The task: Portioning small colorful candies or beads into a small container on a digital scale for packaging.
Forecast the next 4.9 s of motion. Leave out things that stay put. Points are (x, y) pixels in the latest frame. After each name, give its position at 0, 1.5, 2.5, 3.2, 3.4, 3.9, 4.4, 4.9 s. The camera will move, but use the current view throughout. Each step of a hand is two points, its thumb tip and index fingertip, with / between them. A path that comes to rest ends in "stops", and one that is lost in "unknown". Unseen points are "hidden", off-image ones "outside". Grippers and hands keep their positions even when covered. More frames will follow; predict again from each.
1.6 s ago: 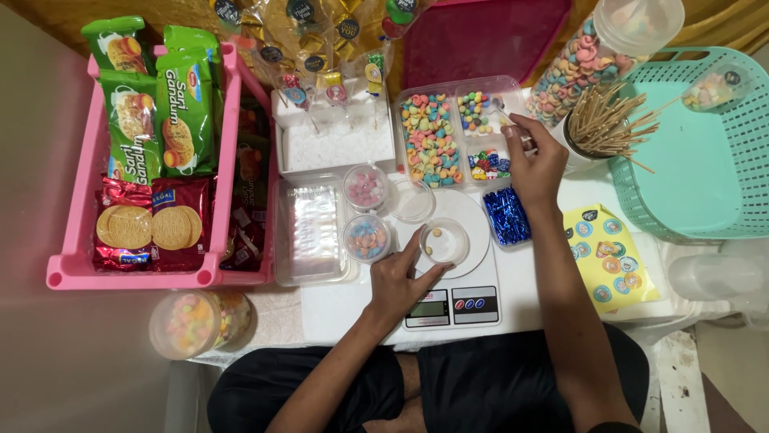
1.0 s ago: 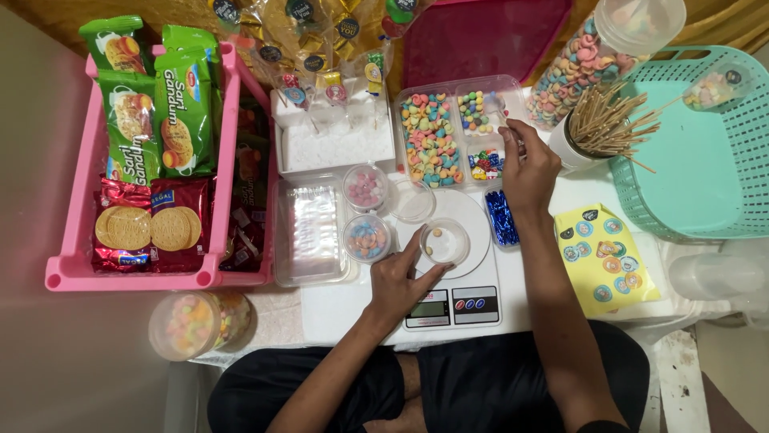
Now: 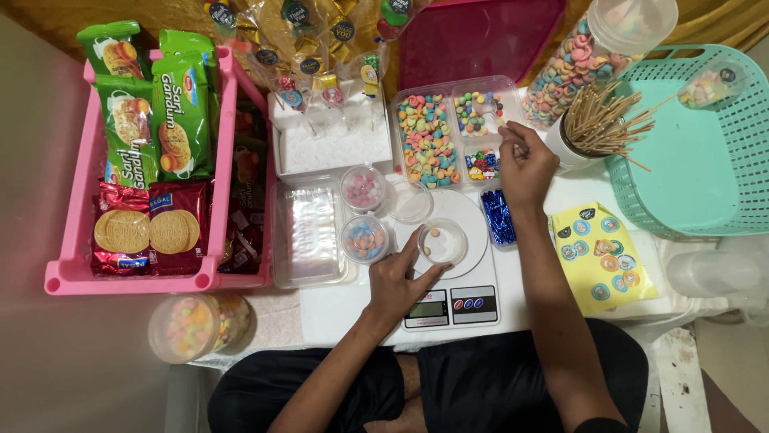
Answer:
clear plastic spoon: (497, 125) (501, 127) (470, 230) (467, 222) (487, 162) (482, 130) (479, 134) (473, 134)
right hand: (508, 136)/(506, 126) (524, 151)/(519, 134) (507, 233)/(494, 218) (503, 213)/(488, 211) (528, 156)/(519, 160) (489, 140)/(489, 130) (480, 145)/(480, 131) (476, 147)/(476, 130)

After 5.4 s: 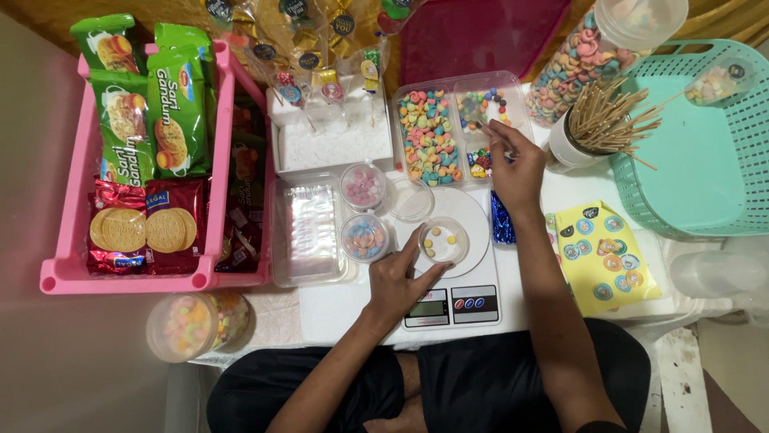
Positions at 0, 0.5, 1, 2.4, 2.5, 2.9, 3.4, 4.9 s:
clear plastic spoon: (484, 129) (491, 114) (477, 160) (472, 229) (471, 226) (468, 226) (483, 201) (482, 119)
right hand: (494, 142)/(488, 123) (511, 135)/(506, 116) (529, 171)/(514, 159) (509, 200)/(489, 210) (515, 195)/(493, 203) (509, 207)/(486, 219) (527, 185)/(510, 181) (498, 134)/(486, 119)

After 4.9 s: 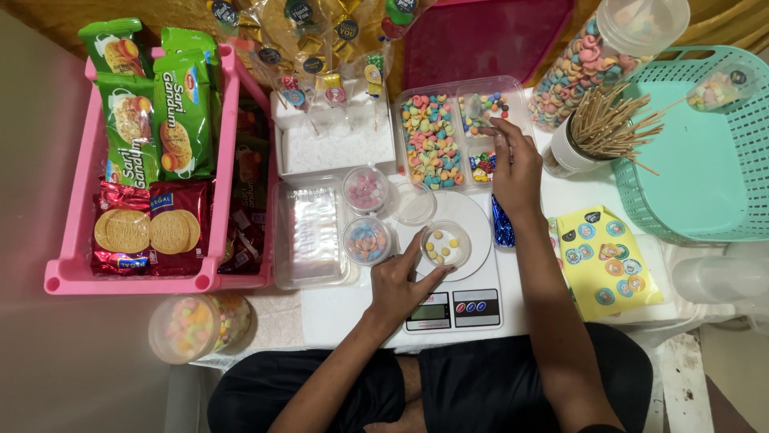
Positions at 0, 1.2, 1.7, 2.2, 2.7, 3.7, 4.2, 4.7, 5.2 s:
clear plastic spoon: (485, 121) (493, 126) (492, 114) (501, 134) (481, 211) (477, 240) (471, 219) (470, 221) (484, 173)
right hand: (501, 137)/(490, 122) (499, 146)/(496, 131) (513, 141)/(505, 127) (533, 159)/(517, 143) (538, 215)/(512, 205) (516, 233)/(509, 220) (496, 200)/(486, 197) (499, 195)/(487, 193) (535, 154)/(528, 153)

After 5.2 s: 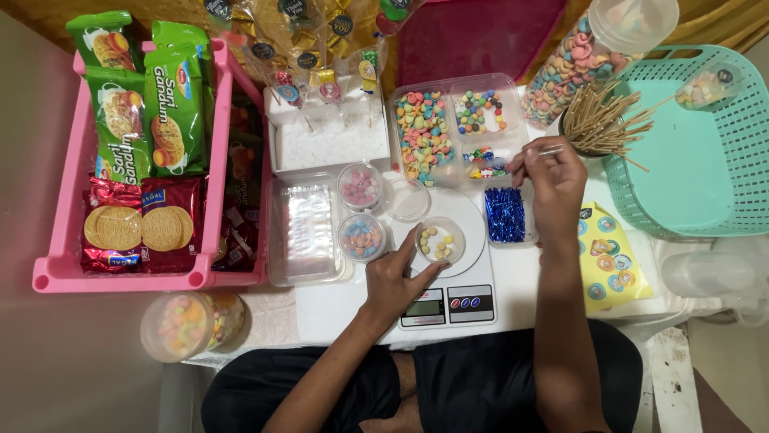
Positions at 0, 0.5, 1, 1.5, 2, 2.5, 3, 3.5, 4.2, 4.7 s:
clear plastic spoon: (478, 170) (488, 121) (490, 124) (494, 125) (495, 121) (501, 131) (466, 219) (466, 225) (461, 237) (463, 233)
right hand: (529, 150)/(522, 149) (501, 131)/(497, 124) (513, 131)/(505, 126) (525, 133)/(517, 128) (529, 132)/(521, 128) (551, 139)/(537, 134) (517, 194)/(501, 194) (513, 206)/(501, 207) (488, 228)/(476, 228) (493, 217)/(481, 221)

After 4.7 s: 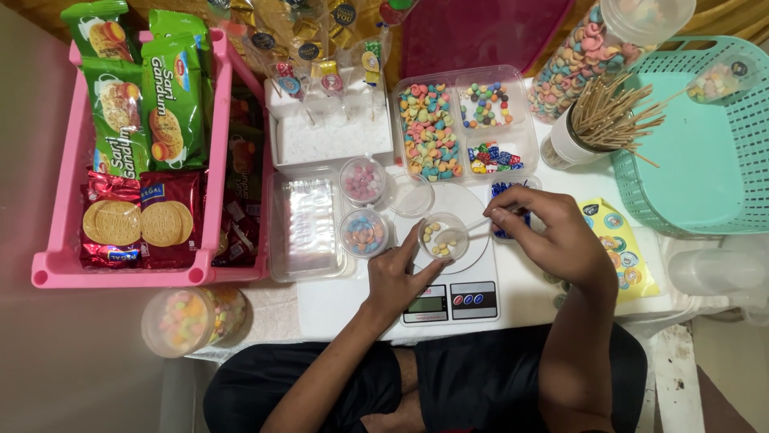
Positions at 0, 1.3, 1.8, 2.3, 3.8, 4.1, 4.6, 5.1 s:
clear plastic spoon: (469, 230) (490, 116) (486, 116) (494, 105) (468, 233) (469, 223) (481, 200) (507, 108)
right hand: (499, 214)/(487, 218) (494, 127)/(494, 114) (500, 128)/(493, 118) (518, 127)/(510, 112) (507, 216)/(486, 220) (518, 210)/(495, 213) (535, 179)/(516, 178) (516, 129)/(514, 110)

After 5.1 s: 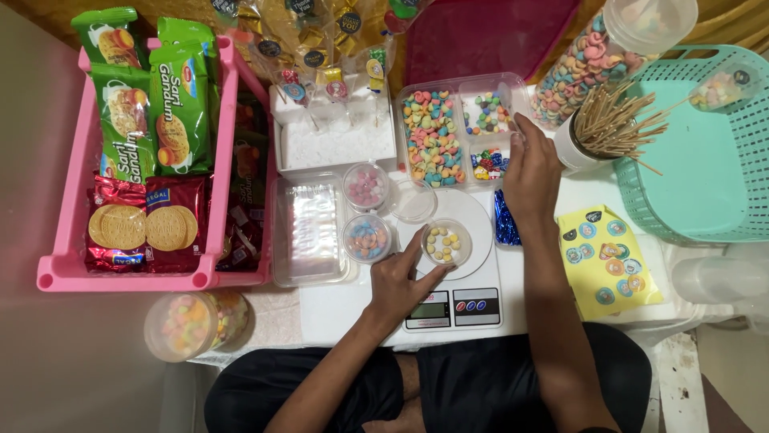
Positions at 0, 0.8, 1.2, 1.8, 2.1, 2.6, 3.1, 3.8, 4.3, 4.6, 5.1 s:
clear plastic spoon: (509, 114) (503, 119) (498, 120) (500, 122) (497, 120) (501, 118) (507, 105) (485, 201) (474, 226) (476, 223) (525, 123)
right hand: (518, 135)/(516, 116) (516, 130)/(512, 121) (503, 129)/(504, 123) (508, 138)/(510, 127) (511, 139)/(511, 130) (513, 137)/(512, 127) (530, 133)/(528, 118) (526, 203)/(513, 190) (510, 223)/(500, 210) (511, 217)/(510, 206) (544, 142)/(534, 129)

